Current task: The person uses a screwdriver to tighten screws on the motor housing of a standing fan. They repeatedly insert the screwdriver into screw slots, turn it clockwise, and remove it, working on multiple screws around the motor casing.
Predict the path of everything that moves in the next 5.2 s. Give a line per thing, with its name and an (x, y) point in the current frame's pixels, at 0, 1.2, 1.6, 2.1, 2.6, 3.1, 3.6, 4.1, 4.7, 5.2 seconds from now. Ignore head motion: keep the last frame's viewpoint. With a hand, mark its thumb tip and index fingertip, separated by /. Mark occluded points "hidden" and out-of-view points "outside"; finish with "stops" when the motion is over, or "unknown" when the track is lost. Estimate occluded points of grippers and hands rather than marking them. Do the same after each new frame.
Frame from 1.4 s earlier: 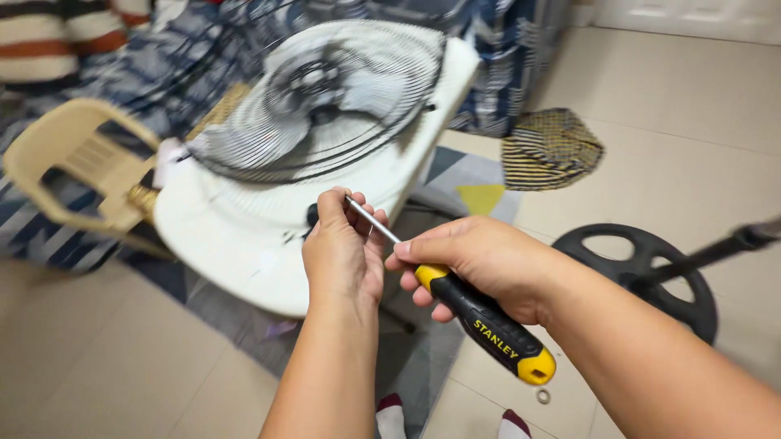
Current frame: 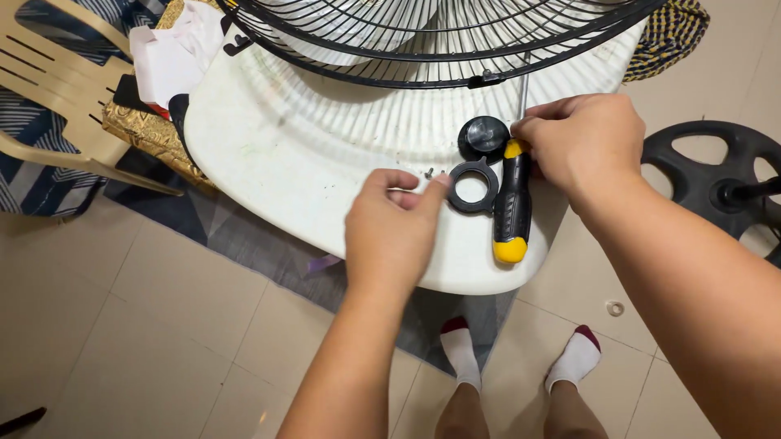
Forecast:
black and yellow Stanley screwdriver: (514, 189) (503, 192) (511, 189) (510, 195) (678, 358) stops
left hand: (448, 178)/(418, 187) (494, 246)/(467, 209) (487, 245)/(460, 208) (490, 244)/(451, 205) (592, 191)/(556, 203) outside outside outside outside outside
right hand: (522, 129)/(530, 124) (486, 191)/(497, 152) (500, 187)/(502, 158) (505, 192)/(509, 165) (570, 178)/(569, 153) outside unknown

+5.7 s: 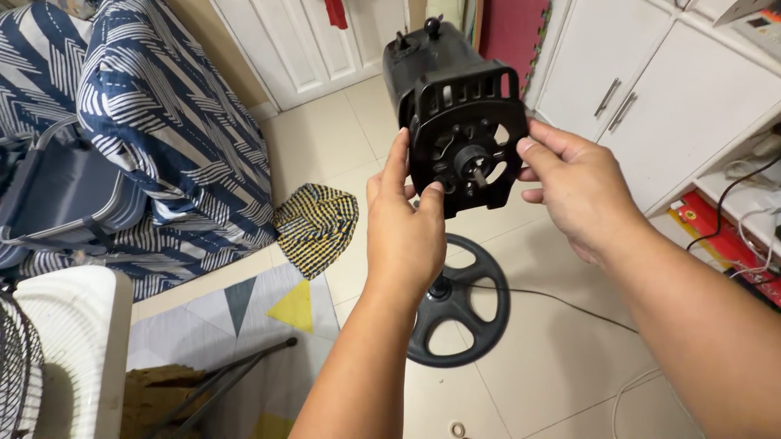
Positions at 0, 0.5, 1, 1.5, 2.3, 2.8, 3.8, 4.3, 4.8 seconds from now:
black vented plastic motor cover: (467, 144) (439, 209) outside outside hidden hidden hidden (433, 247) (516, 108)
left hand: (434, 189)/(400, 133) (406, 240)/(380, 168) outside/(138, 401) outside outside outside outside (401, 232)/(366, 193) (445, 174)/(426, 136)
right hand: (521, 144)/(515, 124) (525, 178)/(518, 139) (307, 349)/(293, 326) outside outside outside outside (527, 202)/(523, 168) (554, 138)/(548, 109)

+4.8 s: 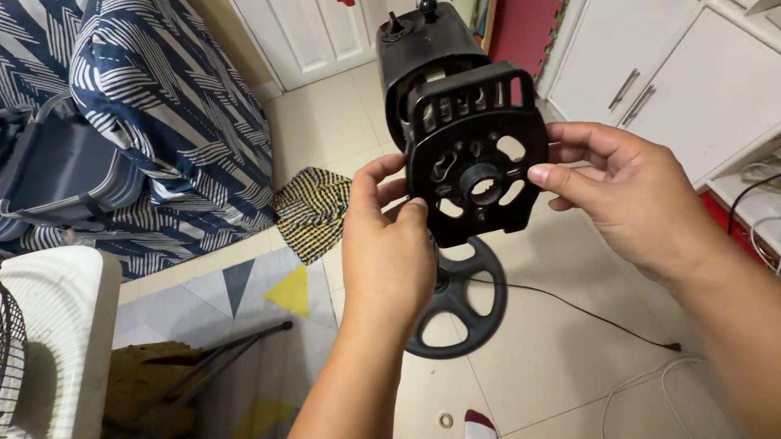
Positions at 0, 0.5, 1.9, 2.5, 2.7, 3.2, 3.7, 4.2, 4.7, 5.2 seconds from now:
black vented plastic motor cover: (476, 161) (455, 154) (453, 124) (459, 123) (452, 124) (451, 125) (455, 126) (459, 135) (463, 137) (454, 140)
left hand: (417, 206)/(400, 162) (398, 187)/(389, 162) (401, 136)/(395, 128) (404, 141)/(391, 126) (399, 137)/(390, 120) (419, 130)/(394, 84) (421, 137)/(407, 100) (423, 146)/(415, 116) (423, 146)/(415, 117) (416, 141)/(400, 132)
right hand: (538, 170)/(537, 134) (521, 160)/(513, 135) (508, 134)/(507, 95) (514, 133)/(513, 98) (512, 131)/(512, 93) (508, 124)/(511, 80) (512, 128)/(514, 89) (504, 119)/(507, 84) (503, 122)/(510, 89) (505, 154)/(499, 121)

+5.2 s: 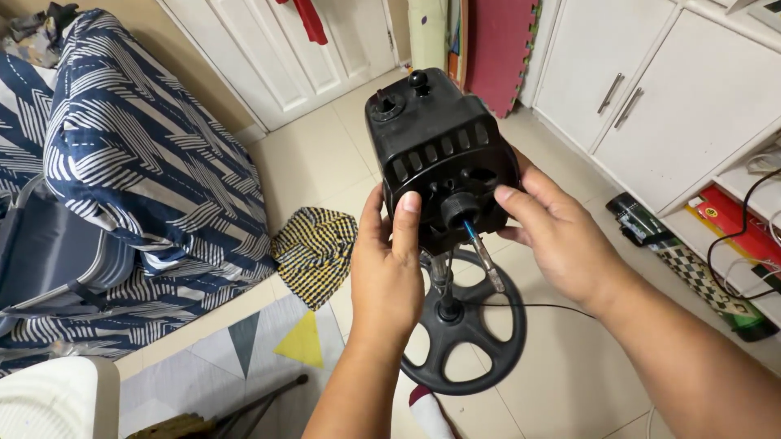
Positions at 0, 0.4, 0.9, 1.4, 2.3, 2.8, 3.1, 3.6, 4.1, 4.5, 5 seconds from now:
left hand: (411, 201)/(392, 183) (424, 216)/(378, 167) (417, 216)/(375, 177) (437, 251)/(363, 190) (436, 253)/(421, 237) (434, 252)/(417, 232) (427, 253)/(368, 180) (417, 246)/(363, 173) (409, 205)/(383, 172) (411, 205)/(391, 175) (419, 201)/(402, 174)
right hand: (508, 195)/(496, 157) (497, 216)/(485, 181) (495, 224)/(493, 187) (497, 218)/(490, 190) (499, 220)/(503, 171) (494, 226)/(492, 197) (493, 181)/(478, 124) (486, 168)/(479, 128) (490, 168)/(489, 125) (491, 167)/(482, 134) (501, 167)/(497, 131)

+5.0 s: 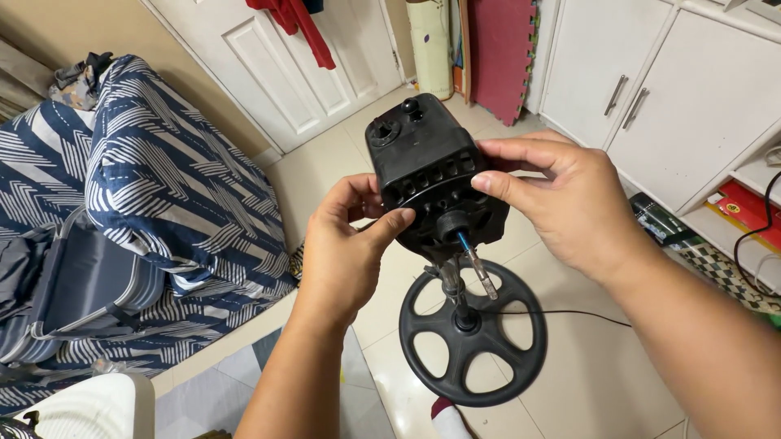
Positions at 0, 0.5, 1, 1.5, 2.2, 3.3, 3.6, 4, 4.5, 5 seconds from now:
black vented plastic motor cover: (444, 205) (442, 204) (437, 202) (433, 200) (437, 205) (441, 203) (446, 198) (444, 192) stops
left hand: (411, 215)/(393, 192) (405, 219)/(386, 193) (419, 216)/(383, 172) (409, 226)/(405, 224) (434, 270)/(410, 229) (407, 225)/(382, 180) (414, 205)/(390, 173) (412, 198)/(386, 162) (412, 207)/(370, 153) (404, 211)/(367, 173)
right hand: (483, 180)/(479, 146) (486, 187)/(482, 149) (478, 185)/(478, 147) (487, 187)/(477, 181) (487, 249)/(478, 221) (475, 179)/(468, 128) (479, 172)/(468, 124) (477, 165)/(467, 121) (476, 164)/(466, 114) (477, 160)/(468, 110)

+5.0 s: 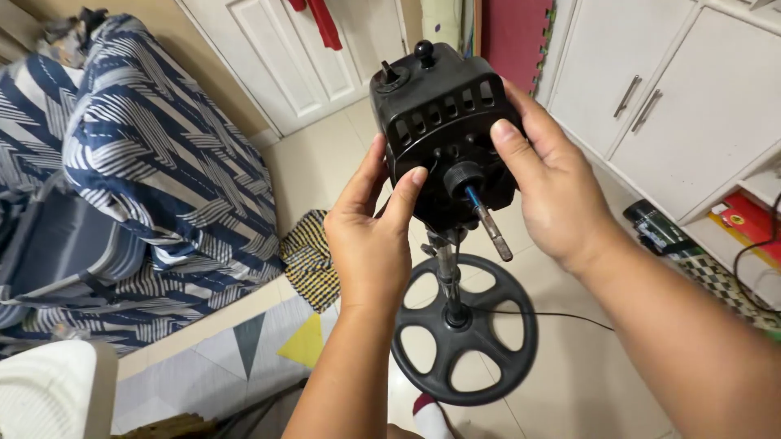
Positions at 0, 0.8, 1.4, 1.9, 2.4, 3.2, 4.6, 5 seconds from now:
black vented plastic motor cover: (455, 157) (471, 158) (471, 142) stops
small metal screw: hidden hidden hidden hidden hidden outside (300, 412) (383, 314)
left hand: (418, 177)/(383, 138) (445, 227)/(395, 163) (337, 273)/(342, 246) outside outside outside (284, 400)/(302, 384) (370, 315)/(387, 300)
right hand: (499, 125)/(492, 78) (555, 126)/(515, 106) (583, 69)/(550, 65) outside outside outside outside outside/(507, 432)

